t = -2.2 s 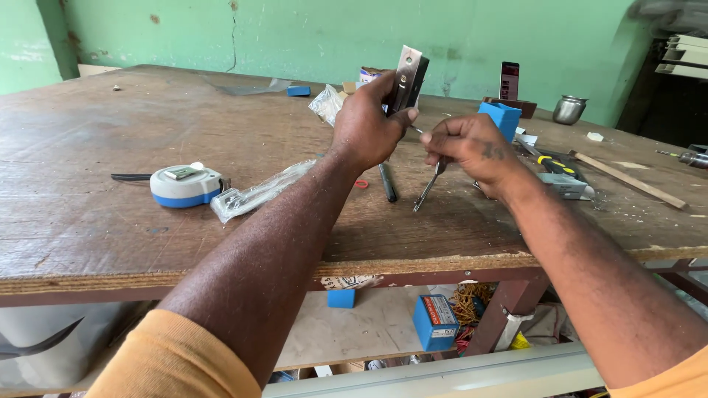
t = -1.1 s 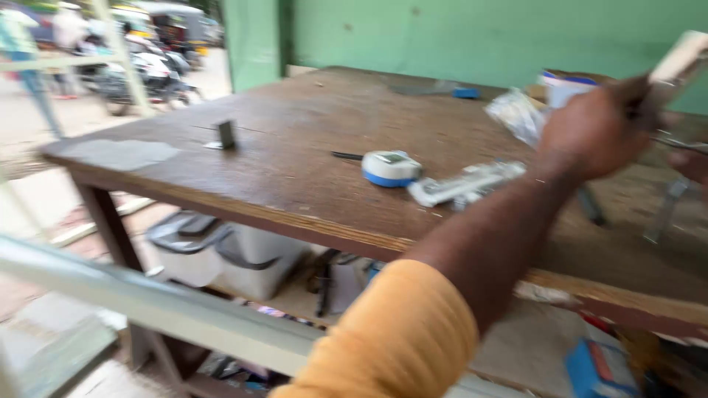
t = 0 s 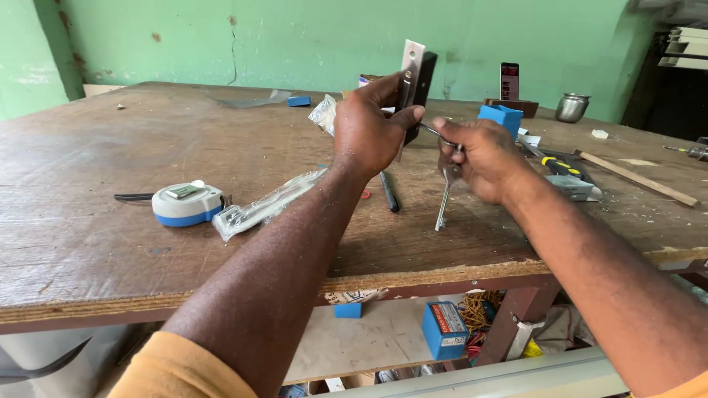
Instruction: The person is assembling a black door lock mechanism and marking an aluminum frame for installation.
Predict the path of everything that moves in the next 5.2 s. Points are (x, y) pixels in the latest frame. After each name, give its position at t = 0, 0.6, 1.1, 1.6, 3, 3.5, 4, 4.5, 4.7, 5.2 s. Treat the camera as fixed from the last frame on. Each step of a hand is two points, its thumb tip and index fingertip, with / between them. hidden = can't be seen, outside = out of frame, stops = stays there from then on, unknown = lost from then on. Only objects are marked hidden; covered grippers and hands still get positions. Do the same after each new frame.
black door lock with silver faceplate: (415, 88) (411, 91) (421, 94) (363, 97) (403, 107) (412, 108) (412, 111) (427, 93) (407, 106) (406, 107)
bunch of long silver keys: (450, 164) (436, 160) (452, 143) (462, 127) (441, 142) (455, 157) (430, 149) (458, 160) (448, 145) (453, 142)
left hand: (423, 111)/(410, 74) (414, 108)/(393, 78) (417, 107)/(401, 78) (357, 65)/(351, 73) (412, 82)/(417, 73) (420, 85)/(421, 74) (423, 87)/(425, 82) (429, 89)/(424, 75) (419, 82)/(416, 73) (404, 77)/(417, 81)
right hand: (434, 125)/(447, 147) (430, 138)/(432, 157) (446, 139)/(466, 158) (458, 118)/(448, 139) (429, 140)/(432, 169) (435, 136)/(432, 160) (426, 156)/(444, 155) (435, 134)/(442, 155) (427, 142)/(436, 144) (442, 135)/(456, 154)

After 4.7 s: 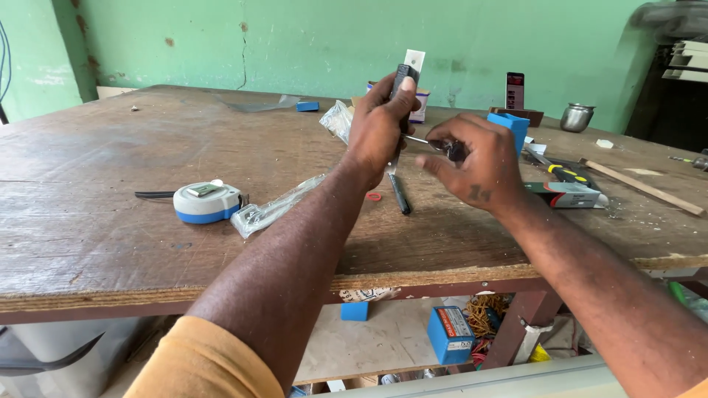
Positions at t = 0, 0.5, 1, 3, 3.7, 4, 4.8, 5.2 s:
black door lock with silver faceplate: (404, 106) (402, 107) (403, 112) hidden (399, 110) (404, 115) (401, 101) (395, 127)
bunch of long silver keys: (445, 146) (450, 143) (456, 142) hidden (427, 183) (434, 176) (433, 179) (424, 198)
left hand: (416, 82)/(413, 73) (400, 77)/(414, 81) (400, 77)/(421, 92) (428, 103)/(426, 95) (409, 89)/(412, 86) (408, 89)/(415, 95) (402, 86)/(409, 90) (398, 88)/(402, 101)
right hand: (424, 143)/(433, 145) (439, 136)/(453, 155) (441, 138)/(453, 158) unknown

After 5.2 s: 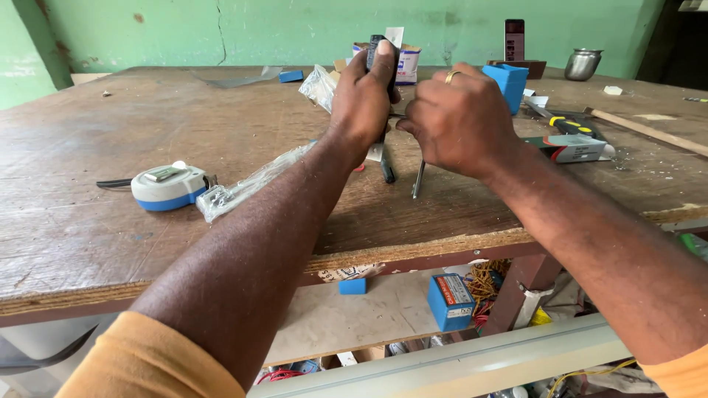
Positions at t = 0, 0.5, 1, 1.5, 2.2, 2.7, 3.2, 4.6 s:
black door lock with silver faceplate: (386, 86) (381, 68) (375, 91) (377, 66) (382, 75) hidden hidden (404, 97)
bunch of long silver keys: (420, 160) (418, 142) (421, 133) (423, 126) (430, 151) (421, 162) (405, 136) (442, 154)
left hand: (386, 41)/(392, 57) (389, 37)/(392, 47) (374, 45)/(385, 72) (374, 25)/(386, 57) (366, 22)/(391, 48) (415, 112)/(421, 119) (398, 96)/(404, 113) (388, 33)/(411, 63)
right hand: (393, 129)/(415, 125) (411, 102)/(415, 137) (407, 123)/(418, 119) (407, 119)/(416, 119) (412, 112)/(426, 115) (406, 132)/(419, 128) (407, 120)/(431, 122) (448, 96)/(457, 75)

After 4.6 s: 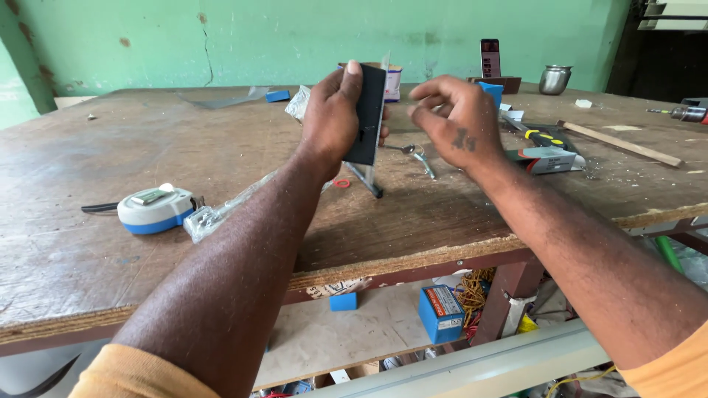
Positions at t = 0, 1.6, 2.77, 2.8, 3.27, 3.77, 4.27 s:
black door lock with silver faceplate: (368, 116) (413, 186) (415, 182) (415, 181) (415, 194) (493, 192) outside
left hand: (351, 60)/(374, 87) (345, 110)/(346, 107) outside outside outside outside outside
right hand: (409, 116)/(417, 97) (441, 196)/(427, 168) (430, 194)/(418, 170) (430, 194)/(418, 170) (429, 210)/(425, 184) (506, 216)/(500, 195) outside

